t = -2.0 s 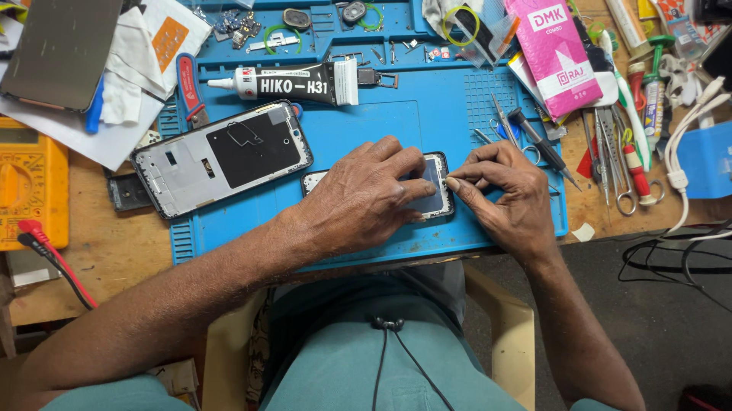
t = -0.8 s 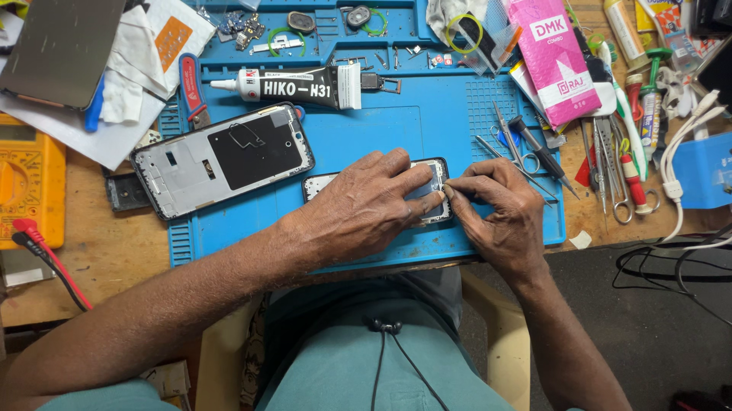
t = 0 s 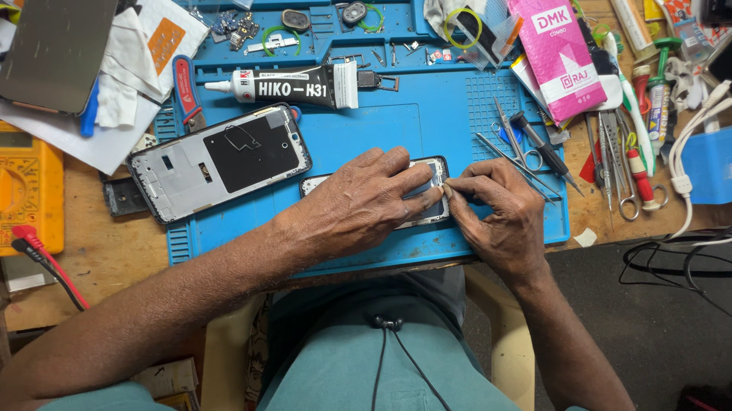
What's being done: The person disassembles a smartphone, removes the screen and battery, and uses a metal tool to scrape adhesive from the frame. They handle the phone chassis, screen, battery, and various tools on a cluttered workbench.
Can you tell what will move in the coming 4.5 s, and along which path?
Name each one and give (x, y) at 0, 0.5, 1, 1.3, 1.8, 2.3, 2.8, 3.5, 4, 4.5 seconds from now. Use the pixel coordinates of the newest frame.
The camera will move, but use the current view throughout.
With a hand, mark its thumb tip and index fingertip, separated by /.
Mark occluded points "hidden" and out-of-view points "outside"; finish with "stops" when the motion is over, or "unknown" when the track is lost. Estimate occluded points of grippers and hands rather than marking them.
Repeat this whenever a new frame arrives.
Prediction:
phone chassis with dark blue panel: (389, 195) (391, 196) (390, 196) (389, 196) (391, 196) (391, 195) (394, 197) (393, 198) (388, 194) (400, 180)
left hand: (408, 217)/(437, 188) (403, 210)/(434, 190) (402, 208)/(432, 189) (401, 208)/(433, 188) (403, 209)/(438, 185) (404, 208)/(438, 183) (401, 201)/(433, 179) (414, 207)/(431, 158) (407, 234)/(416, 159) (413, 218)/(419, 140)
right hand: (450, 192)/(451, 182) (459, 191)/(457, 174) (465, 199)/(451, 181) (466, 197)/(451, 180) (465, 197)/(451, 180) (469, 199)/(457, 175) (475, 201)/(461, 177) (466, 208)/(454, 182) (456, 212)/(443, 181) (457, 183)/(459, 153)

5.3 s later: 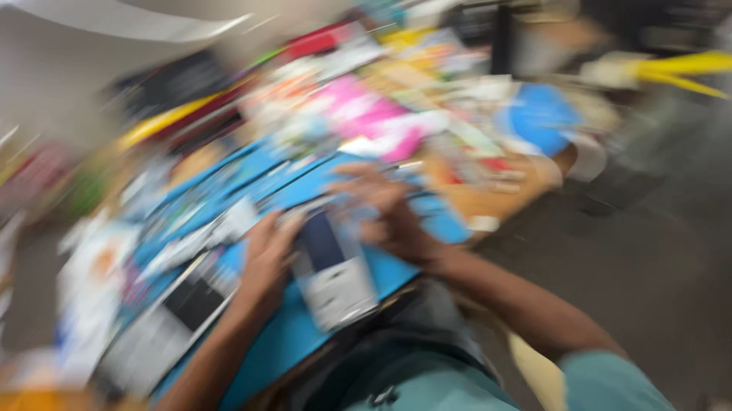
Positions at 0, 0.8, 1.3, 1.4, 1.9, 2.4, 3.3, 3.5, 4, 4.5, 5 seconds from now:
phone chassis with dark blue panel: (332, 265) (339, 272) (340, 271) (340, 271) (338, 270) (339, 273) stops
left hand: (293, 229)/(295, 213) (309, 217)/(318, 226) (311, 220)/(320, 225) (312, 220)/(320, 226) (308, 221)/(321, 226) (312, 220)/(324, 231) stops
right hand: (338, 212)/(326, 187) (325, 215)/(321, 210) (329, 216)/(322, 211) (329, 216)/(322, 212) (327, 215)/(319, 203) (333, 218)/(324, 209) (331, 221)/(328, 213) (334, 220)/(325, 209) (347, 230)/(322, 218) (335, 219)/(331, 212) (333, 217)/(328, 215)

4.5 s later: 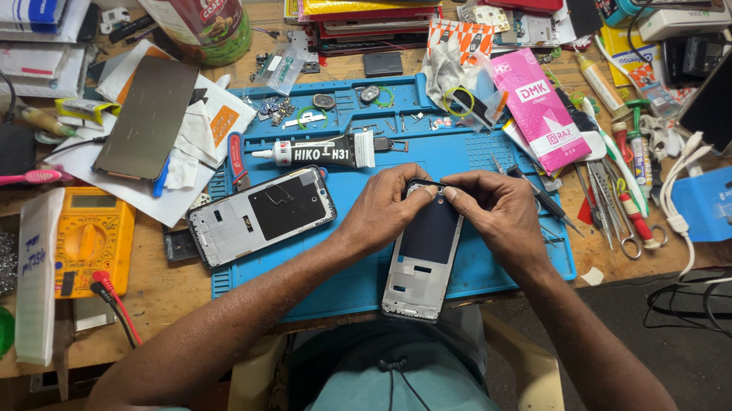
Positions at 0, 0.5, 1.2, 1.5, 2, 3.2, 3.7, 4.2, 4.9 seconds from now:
phone chassis with dark blue panel: (424, 250) (422, 251) (424, 250) (425, 247) (424, 250) (417, 259) (415, 260) (415, 261) (434, 214)
left hand: (433, 188)/(431, 196) (433, 188)/(430, 196) (427, 186)/(432, 191) (425, 184)/(432, 192) (427, 190)/(429, 193) (423, 192)/(429, 202) (423, 192)/(429, 202) (427, 191)/(428, 203) (356, 139)/(366, 129)
right hand: (448, 195)/(444, 184) (447, 192)/(440, 187) (449, 192)/(443, 180) (445, 190)/(441, 180) (439, 192)/(434, 185) (444, 194)/(445, 187) (443, 195)/(445, 188) (435, 197)/(444, 191) (437, 234)/(435, 200)

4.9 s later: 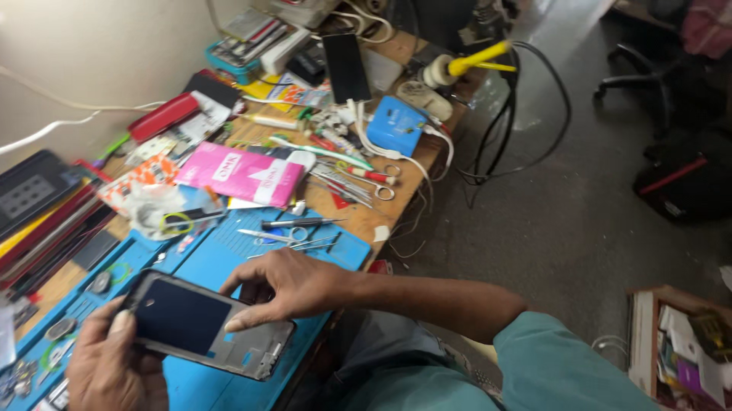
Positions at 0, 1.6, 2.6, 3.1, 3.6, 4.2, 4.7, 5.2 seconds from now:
phone chassis with dark blue panel: (208, 325) outside (191, 396) (216, 369) (239, 350) stops
pink DMK box: (242, 175) (242, 175) (242, 175) (242, 175) (243, 127) (89, 245) (99, 248) (69, 286)
left hand: (130, 317)/(136, 299) outside outside outside outside/(53, 403) (125, 211)/(55, 189) (193, 231)/(174, 173) unknown
right hand: (237, 328)/(227, 299) (301, 287)/(268, 266) (306, 316)/(252, 280) (297, 298)/(255, 259) (292, 143)/(274, 120) (197, 272)/(165, 233) (245, 228)/(213, 229) (301, 208)/(294, 187)

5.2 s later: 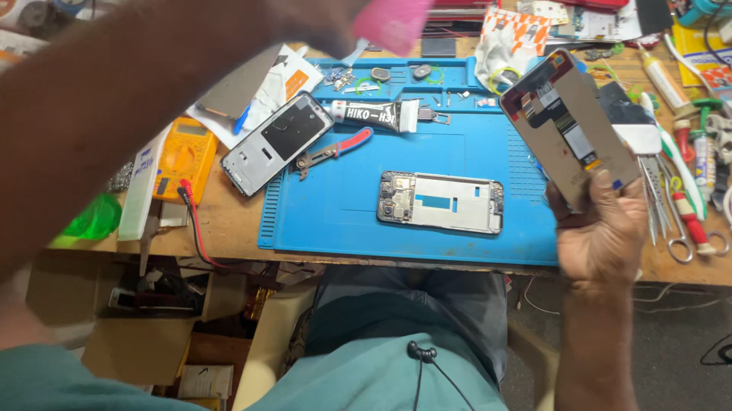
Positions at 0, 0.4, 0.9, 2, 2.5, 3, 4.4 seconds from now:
pink DMK box: (433, 50) (406, 54) (440, 72) (268, 86) (263, 98) (236, 108) (236, 108)
replacement phone screen: (570, 128) (662, 105) (577, 110) hidden hidden hidden hidden
right hand: (602, 171)/(617, 150) (704, 147)/(724, 131) (623, 136)/(634, 110) (560, 137)/(572, 100) (576, 123)/(585, 99) (632, 131)/(633, 118) outside

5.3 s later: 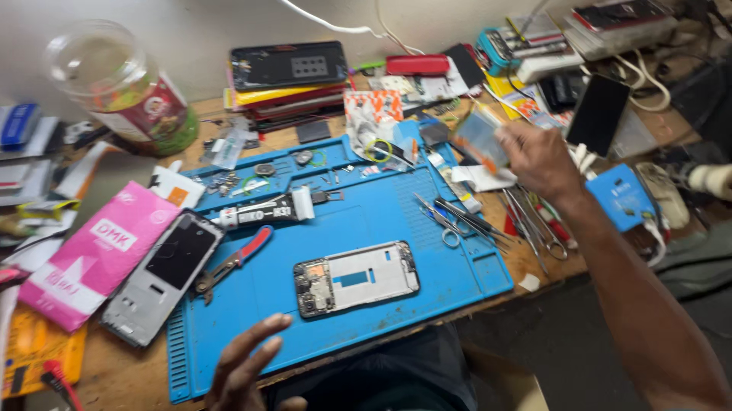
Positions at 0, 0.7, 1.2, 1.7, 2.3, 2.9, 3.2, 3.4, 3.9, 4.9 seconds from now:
white battery with yellow edges: (482, 139) (387, 212) stops
small thin metal blade: hidden hidden hidden hidden hidden hidden (477, 134) (441, 162) (380, 201) hidden
left hand: (299, 390)/(277, 342) (285, 350)/(263, 313) (303, 351)/(284, 311) (323, 340)/(307, 296) (325, 337)/(308, 293) (335, 311)/(329, 270) (392, 222)/(393, 205) (438, 189)/(433, 163) (393, 208)/(390, 207) (383, 242)/(378, 243)
right hand: (497, 128)/(498, 132) (449, 169)/(448, 165) (469, 161)/(475, 160) (460, 155)/(467, 151) (457, 153)/(464, 154) (460, 140)/(463, 142) (477, 137)/(476, 132) (458, 162)/(456, 156) (456, 204)/(456, 190) (423, 251)/(421, 242)

